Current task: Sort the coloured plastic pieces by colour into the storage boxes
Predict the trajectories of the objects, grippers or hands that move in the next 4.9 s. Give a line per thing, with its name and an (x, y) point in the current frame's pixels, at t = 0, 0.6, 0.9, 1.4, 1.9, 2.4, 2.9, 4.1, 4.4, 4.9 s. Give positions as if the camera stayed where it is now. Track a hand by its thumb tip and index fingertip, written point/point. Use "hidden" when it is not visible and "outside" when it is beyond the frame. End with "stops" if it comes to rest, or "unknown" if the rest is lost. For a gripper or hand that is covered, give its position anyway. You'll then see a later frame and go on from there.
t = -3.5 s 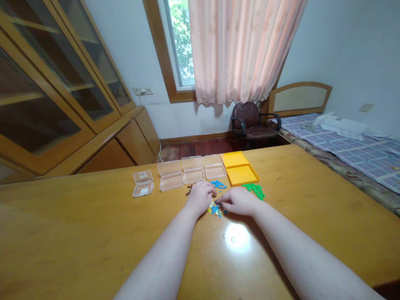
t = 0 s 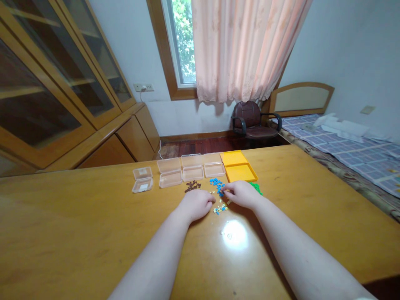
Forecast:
left hand: (209, 203)/(215, 204) (216, 231)/(215, 210) (211, 225)/(212, 206) (209, 206)/(213, 191) (207, 206)/(208, 200) (210, 209)/(213, 196) (207, 207)/(209, 196) (213, 215)/(218, 205) (218, 229)/(217, 219) (216, 229)/(216, 215)
right hand: (226, 193)/(222, 194) (229, 206)/(220, 204) (227, 205)/(217, 204) (228, 194)/(222, 192) (221, 195)/(216, 191) (220, 193)/(215, 188) (216, 200)/(210, 191) (234, 201)/(224, 202) (233, 206)/(222, 206) (234, 213)/(224, 212)

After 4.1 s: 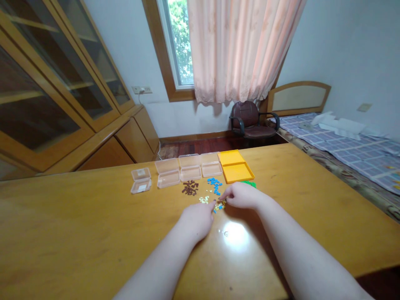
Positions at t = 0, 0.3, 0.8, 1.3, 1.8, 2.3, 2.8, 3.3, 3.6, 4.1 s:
pile of pale yellow plastic pieces: (204, 199) (204, 199) (204, 199) (204, 199) (204, 199) (204, 199) hidden hidden hidden (206, 237)
left hand: (210, 213)/(215, 204) (215, 227)/(214, 217) (213, 228)/(213, 214) (214, 218)/(221, 203) (214, 222)/(217, 212) (213, 210)/(218, 198) (209, 203)/(212, 195) (212, 205)/(212, 195) (213, 212)/(211, 204) (208, 217)/(206, 199)
right hand: (231, 199)/(221, 201) (230, 204)/(219, 205) (230, 211)/(221, 211) unknown

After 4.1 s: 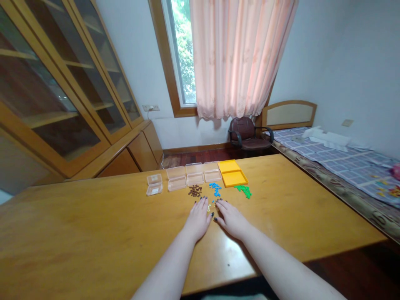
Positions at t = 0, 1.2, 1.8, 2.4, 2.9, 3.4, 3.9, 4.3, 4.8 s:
pile of pale yellow plastic pieces: (210, 208) (183, 205) (157, 209) (166, 205) (173, 202) (170, 200) (172, 197) stops
left hand: (210, 213)/(208, 200) (178, 204)/(180, 198) (154, 207)/(157, 204) (180, 207)/(177, 194) (173, 199)/(176, 192) (164, 196)/(167, 196) (164, 199)/(165, 193) (169, 201)/(169, 190) (169, 208)/(168, 199)
right hand: (216, 218)/(215, 202) (187, 224)/(186, 206) (162, 212)/(156, 203) (183, 191)/(181, 193) (181, 194)/(180, 199) (167, 227)/(160, 218) (164, 227)/(158, 216) (165, 224)/(161, 214) (176, 209)/(171, 210)

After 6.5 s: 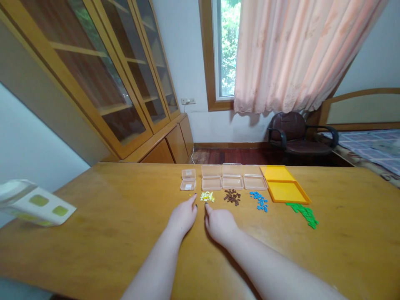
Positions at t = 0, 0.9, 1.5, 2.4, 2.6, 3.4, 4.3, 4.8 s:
left hand: (195, 205)/(197, 195) (199, 211)/(205, 203) (199, 211)/(207, 201) (197, 211)/(204, 204) (197, 212)/(201, 203) (195, 208)/(192, 196) (203, 210)/(207, 207) (203, 215)/(205, 211)

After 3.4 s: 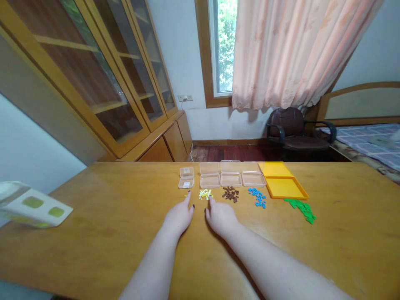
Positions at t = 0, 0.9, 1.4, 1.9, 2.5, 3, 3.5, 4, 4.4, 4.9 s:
left hand: (193, 206)/(191, 194) (202, 208)/(206, 205) (201, 213)/(204, 209) (196, 214)/(193, 206) (200, 216)/(199, 200) (202, 215)/(198, 200) (200, 214)/(202, 201) (203, 212)/(208, 201) (203, 211)/(209, 198) (202, 210)/(206, 197)
right hand: (209, 209)/(210, 201) (208, 209)/(206, 203) (206, 211)/(205, 209) (207, 209)/(208, 210) (208, 210)/(209, 202) (208, 210)/(208, 198) (209, 210)/(208, 205) (212, 206)/(214, 197) (212, 206)/(213, 198) (212, 207)/(213, 203)

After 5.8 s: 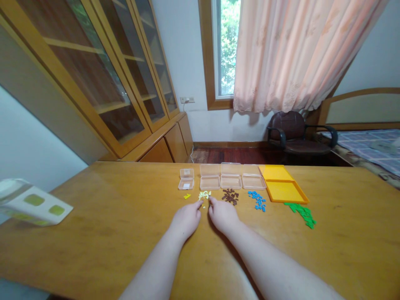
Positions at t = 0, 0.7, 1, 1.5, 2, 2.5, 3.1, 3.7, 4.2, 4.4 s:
left hand: (197, 211)/(203, 202) (199, 210)/(204, 199) (199, 209)/(204, 198) (199, 210)/(205, 202) (198, 210)/(203, 200) (198, 214)/(202, 202) (193, 219)/(194, 206) (197, 217)/(198, 204) (194, 206)/(195, 193) (199, 204)/(202, 193)
right hand: (213, 205)/(210, 199) (212, 206)/(210, 201) (210, 207)/(208, 199) (211, 207)/(209, 201) (210, 207)/(210, 206) (211, 208)/(208, 201) (209, 209)/(206, 204) (209, 209)/(207, 204) (207, 210)/(207, 208) (209, 207)/(210, 198)

